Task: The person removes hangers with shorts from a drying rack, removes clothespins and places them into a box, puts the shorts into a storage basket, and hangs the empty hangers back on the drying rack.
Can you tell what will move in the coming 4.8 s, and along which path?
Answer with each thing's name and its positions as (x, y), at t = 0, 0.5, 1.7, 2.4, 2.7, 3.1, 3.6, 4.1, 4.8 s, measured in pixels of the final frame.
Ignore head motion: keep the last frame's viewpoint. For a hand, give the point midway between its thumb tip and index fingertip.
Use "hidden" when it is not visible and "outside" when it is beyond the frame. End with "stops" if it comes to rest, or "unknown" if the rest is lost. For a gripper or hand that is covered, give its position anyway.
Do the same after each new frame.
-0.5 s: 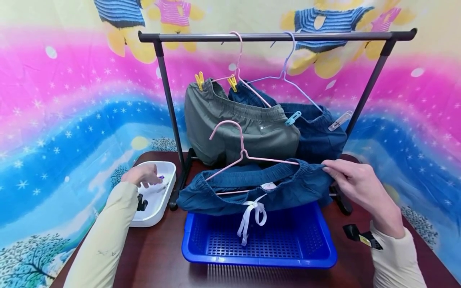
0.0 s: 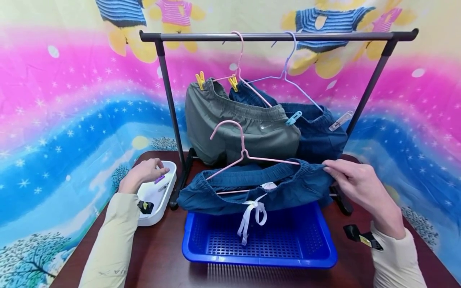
pink wire hanger: (246, 166) (246, 166) (247, 164) (246, 166) (247, 162) (245, 162) (242, 165) (239, 171) (233, 181)
left hand: (167, 171) (172, 164) (190, 171) (204, 184) (207, 182) (209, 179) (215, 180) (219, 181) (225, 184)
right hand: (327, 169) (327, 169) (329, 168) (328, 168) (328, 169) (325, 170) (323, 172) (319, 174) (312, 180)

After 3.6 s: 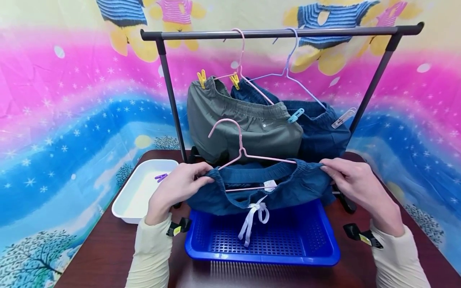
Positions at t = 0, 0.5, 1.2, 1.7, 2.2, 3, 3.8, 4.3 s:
teal shorts with white drawstring: (259, 191) (259, 193) (259, 195) (258, 195) (258, 194) (263, 184) (262, 194) (263, 206)
pink wire hanger: (244, 164) (241, 169) (235, 179) (235, 180) (230, 178) (225, 172) (237, 184) (245, 191)
left hand: (217, 179) (220, 180) (226, 183) (226, 183) (219, 181) (212, 176) (226, 182) (236, 189)
right hand: (325, 170) (322, 172) (314, 178) (315, 179) (319, 179) (342, 165) (335, 186) (336, 185)

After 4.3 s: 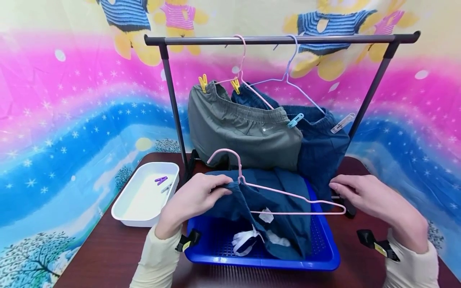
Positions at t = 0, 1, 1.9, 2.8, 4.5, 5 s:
teal shorts with white drawstring: (262, 209) (261, 207) (260, 207) (260, 207) (253, 207) (247, 208)
pink wire hanger: (245, 194) (244, 190) (249, 182) (263, 176) hidden hidden
left hand: (236, 191) (235, 189) (233, 190) (232, 191) (218, 188) (214, 191)
right hand: (334, 189) (316, 202) (339, 189) (366, 181) unknown

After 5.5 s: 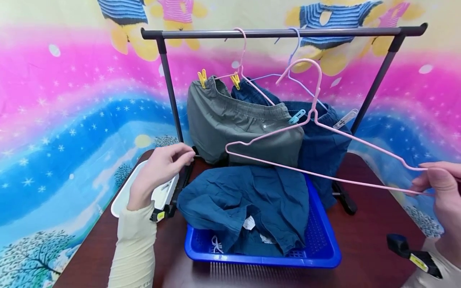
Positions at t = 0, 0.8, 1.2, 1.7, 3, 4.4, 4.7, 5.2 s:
pink wire hanger: hidden (287, 106) (262, 99) (235, 96) (217, 76) (201, 94) stops
left hand: (197, 157) (172, 113) (173, 109) (175, 108) (175, 109) (176, 113) (177, 119) (180, 132)

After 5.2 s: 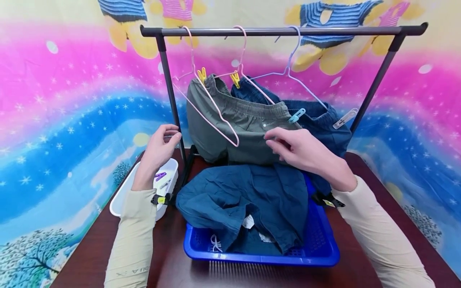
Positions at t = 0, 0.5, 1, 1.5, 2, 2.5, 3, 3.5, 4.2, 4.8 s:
teal shorts with white drawstring: (247, 206) (247, 206) (247, 206) (247, 206) (247, 206) (247, 205) (247, 206) (247, 205) (251, 201) (259, 200)
left hand: (180, 131) (183, 145) (196, 158) (204, 168) (203, 175) (203, 177) (203, 179) (199, 182) (201, 167) (208, 176)
right hand: (269, 144) (288, 156) (298, 167) (300, 176) (300, 180) (300, 178) (300, 180) (302, 175) (320, 166) (335, 167)

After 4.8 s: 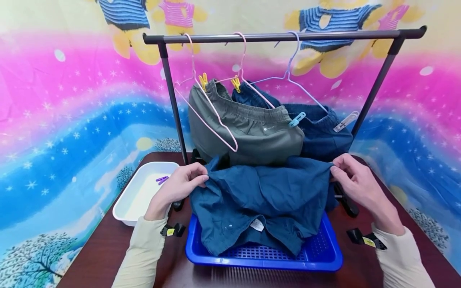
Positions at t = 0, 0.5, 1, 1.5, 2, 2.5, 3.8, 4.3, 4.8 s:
teal shorts with white drawstring: (259, 203) (259, 207) (259, 221) (264, 227) (262, 233) stops
left hand: (210, 179) (214, 196) (217, 217) (211, 238) (213, 240) (204, 211) (179, 134) (174, 119) (176, 114)
right hand: (336, 169) (332, 185) (325, 202) (328, 222) (317, 234) (329, 220) (313, 143) (307, 123) (299, 123)

